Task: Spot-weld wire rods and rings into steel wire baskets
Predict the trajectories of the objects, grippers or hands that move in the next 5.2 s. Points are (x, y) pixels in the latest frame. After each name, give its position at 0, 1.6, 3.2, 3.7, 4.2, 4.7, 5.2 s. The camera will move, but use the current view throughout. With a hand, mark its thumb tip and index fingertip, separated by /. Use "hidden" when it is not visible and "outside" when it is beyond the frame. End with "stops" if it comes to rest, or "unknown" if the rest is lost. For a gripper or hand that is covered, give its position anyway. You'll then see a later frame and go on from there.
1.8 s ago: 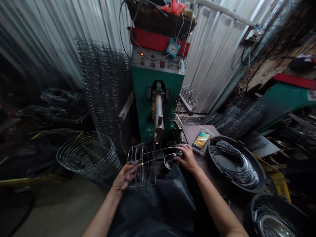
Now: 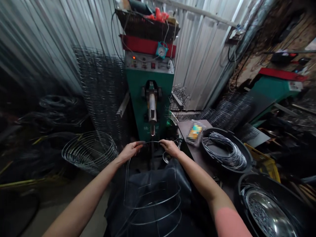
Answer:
steel wire basket with hoop: (152, 194) (152, 181) hidden (144, 183) (142, 180) (143, 172) (140, 170)
small wire hook: hidden hidden hidden hidden hidden (173, 155) (163, 151)
left hand: (143, 147)/(145, 143) (144, 138)/(149, 135) unknown

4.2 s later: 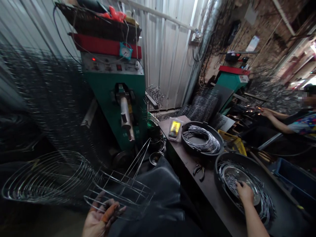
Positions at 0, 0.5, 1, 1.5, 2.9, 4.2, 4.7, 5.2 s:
steel wire basket with hoop: (122, 188) (123, 179) (120, 178) (119, 177) (120, 170) (117, 164) (115, 166) (120, 174)
small wire hook: hidden (155, 154) (143, 153) (141, 150) (138, 144) hidden hidden hidden
left hand: (118, 208)/(105, 192) (124, 196)/(109, 181) (119, 188)/(107, 179) (118, 187)/(105, 177) (117, 178)/(107, 170) (112, 170)/(102, 165) (111, 171)/(101, 167) (116, 197)/(108, 185)
right hand: (237, 180)/(234, 181) (154, 155)/(155, 158) (142, 152)/(144, 157) (141, 149)/(142, 153) (139, 144)/(139, 147) (133, 152)/(133, 153) (132, 163)/(130, 165) (139, 164)/(139, 170)

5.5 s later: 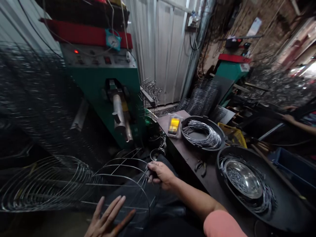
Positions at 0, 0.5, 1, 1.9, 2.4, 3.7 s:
steel wire basket with hoop: (123, 184) (118, 178) (127, 181) (116, 181) (115, 177) (112, 171)
small wire hook: hidden hidden hidden (142, 154) (141, 149) (128, 141)
left hand: (118, 221)/(133, 211) (119, 211)/(110, 200) (121, 185)/(118, 184) (114, 191)/(108, 188) (112, 184)/(107, 184) (106, 177)/(104, 177)
right hand: (147, 163)/(146, 170) (230, 169)/(230, 167) unknown

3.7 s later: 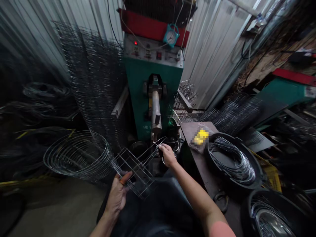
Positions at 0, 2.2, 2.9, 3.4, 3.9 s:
right hand: (158, 145)/(158, 148) (151, 190)/(152, 184) (179, 183)/(178, 184) (170, 194)/(167, 171) (175, 187)/(168, 187)

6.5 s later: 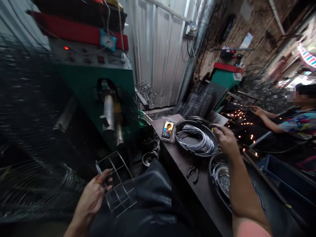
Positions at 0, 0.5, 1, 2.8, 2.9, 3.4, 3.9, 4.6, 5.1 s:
steel wire basket: (116, 183) (107, 192) (110, 187) hidden (111, 165) (106, 163) (108, 162) stops
U-shaped wire rod: (205, 126) (144, 156) (139, 172) (139, 144) (137, 143) (131, 143) (130, 142) (130, 139) (146, 137)
left hand: (112, 173)/(111, 171) (84, 181)/(99, 178) (97, 177)/(103, 177) unknown
right hand: (214, 128)/(213, 127) (155, 158)/(152, 157) (141, 172)/(139, 173) (138, 145)/(137, 145) (136, 142)/(135, 142) (133, 141)/(132, 142) (132, 140)/(131, 141) (131, 139)/(130, 140) (153, 138)/(149, 135)

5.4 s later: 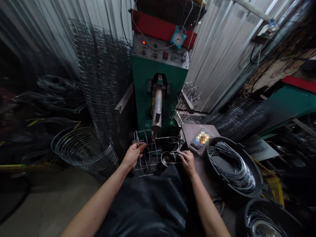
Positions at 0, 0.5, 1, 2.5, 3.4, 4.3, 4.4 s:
steel wire basket: (146, 153) (145, 152) (144, 150) (144, 149) (149, 195) (144, 179) (140, 179)
U-shaped wire rod: (178, 145) (174, 141) (168, 139) (169, 140) (185, 162) (174, 167) (167, 169)
left hand: (147, 145)/(145, 145) (147, 144)/(145, 145) (145, 141)/(144, 141) (146, 140)/(144, 142) (120, 184)/(127, 175) (138, 198)/(135, 182) (135, 190)/(134, 179)
right hand: (179, 155)/(177, 153) (164, 146)/(163, 145) (163, 142)/(162, 142) (161, 143)/(161, 143) (164, 197)/(160, 199) (162, 154)/(158, 156) (165, 159)/(162, 157)

